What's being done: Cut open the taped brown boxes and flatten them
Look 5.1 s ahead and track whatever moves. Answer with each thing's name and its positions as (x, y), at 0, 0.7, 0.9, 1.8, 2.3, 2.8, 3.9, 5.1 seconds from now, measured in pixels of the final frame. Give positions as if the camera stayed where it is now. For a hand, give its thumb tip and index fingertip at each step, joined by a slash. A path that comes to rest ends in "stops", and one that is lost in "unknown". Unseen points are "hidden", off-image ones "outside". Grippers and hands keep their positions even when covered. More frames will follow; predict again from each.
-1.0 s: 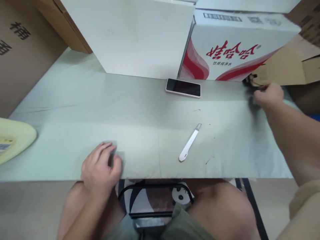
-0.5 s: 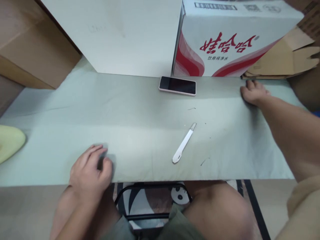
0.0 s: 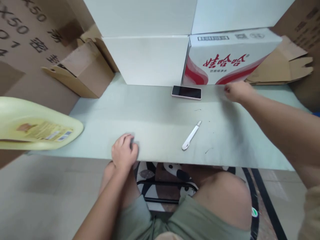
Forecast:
small brown taped cardboard box: (82, 70) (82, 70) (87, 75) (153, 131) (142, 138) (150, 131) (139, 108) (153, 123)
left hand: (132, 144)/(133, 138) (108, 114)/(110, 114) (101, 110)/(103, 110) (97, 109)/(99, 95) unknown
right hand: (225, 93)/(224, 92) (102, 90)/(95, 91) (71, 83)/(69, 88) (169, 141)/(162, 147) (178, 140)/(172, 138) (167, 138)/(173, 118) (161, 142)/(155, 123) unknown

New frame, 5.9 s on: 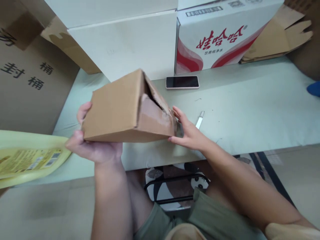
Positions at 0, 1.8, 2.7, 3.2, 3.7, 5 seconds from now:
small brown taped cardboard box: (130, 110) (157, 121) (154, 124) stops
white utility knife: (199, 121) (199, 121) (193, 124) (205, 115) (208, 154) (188, 139)
right hand: (166, 141)/(170, 106) (179, 156)/(168, 136) (188, 130)/(188, 124) (201, 115)/(194, 106) (185, 149)/(184, 155) (166, 134)/(169, 128)

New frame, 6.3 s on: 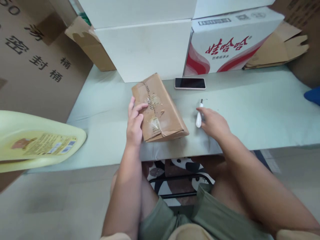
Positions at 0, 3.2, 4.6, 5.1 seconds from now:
small brown taped cardboard box: (158, 110) (154, 117) outside (218, 49)
white utility knife: (199, 115) hidden (190, 117) (190, 117)
right hand: (202, 120)/(196, 109) (199, 108)/(201, 101) outside (274, 71)/(273, 67)

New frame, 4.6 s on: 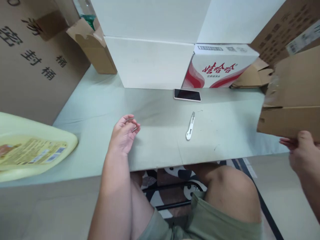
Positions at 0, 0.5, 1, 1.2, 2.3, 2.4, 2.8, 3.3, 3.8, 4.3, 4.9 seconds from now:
small brown taped cardboard box: (293, 97) (253, 75) stops
small brown taped cardboard box: (95, 48) (95, 48) (95, 48) (95, 48) (95, 48) (95, 48) (95, 48) (95, 48) (95, 48) (84, 81) (139, 128)
left hand: (138, 124)/(132, 118) (142, 119)/(136, 115) (143, 116)/(139, 115) (145, 112)/(142, 113) (138, 114)/(134, 114) (138, 114)/(134, 114) (135, 113)/(132, 113) (112, 116)/(112, 118) (89, 118)/(95, 121) (79, 122)/(78, 126) (91, 112)/(100, 103)
right hand: (292, 125)/(295, 135) (253, 93)/(253, 90) unknown

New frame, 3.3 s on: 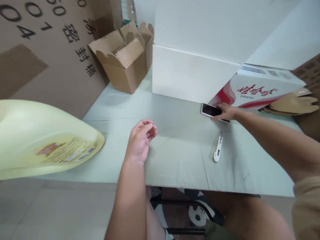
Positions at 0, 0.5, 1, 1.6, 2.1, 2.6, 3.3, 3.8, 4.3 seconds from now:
small brown taped cardboard box: (122, 61) (122, 61) (124, 82) (190, 143) (213, 147) (210, 150) (195, 144) (187, 141) (202, 122)
left hand: (155, 125)/(150, 125) (132, 122)/(134, 125) (118, 124)/(116, 127) (151, 122)/(153, 111) (185, 123)/(178, 117) (177, 126)/(170, 132) (179, 126)/(166, 115) (163, 122)/(164, 117) (178, 125)/(178, 139)

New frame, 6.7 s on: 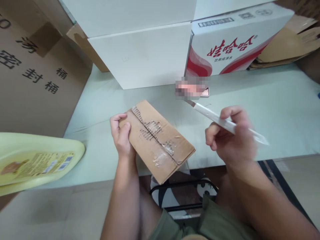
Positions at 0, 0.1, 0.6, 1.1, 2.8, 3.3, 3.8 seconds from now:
small brown taped cardboard box: (156, 141) (157, 140) (158, 139) (158, 139) (155, 137) (141, 138) (159, 128)
white utility knife: (225, 123) (227, 130) (226, 167) (238, 165) (215, 131) (189, 120) hidden
right hand: (229, 115)/(219, 118) (243, 121)/(218, 119) (190, 156)/(191, 160) (195, 149)/(191, 156) (199, 124)/(198, 117) (183, 139)/(175, 139) (196, 149)/(186, 118)

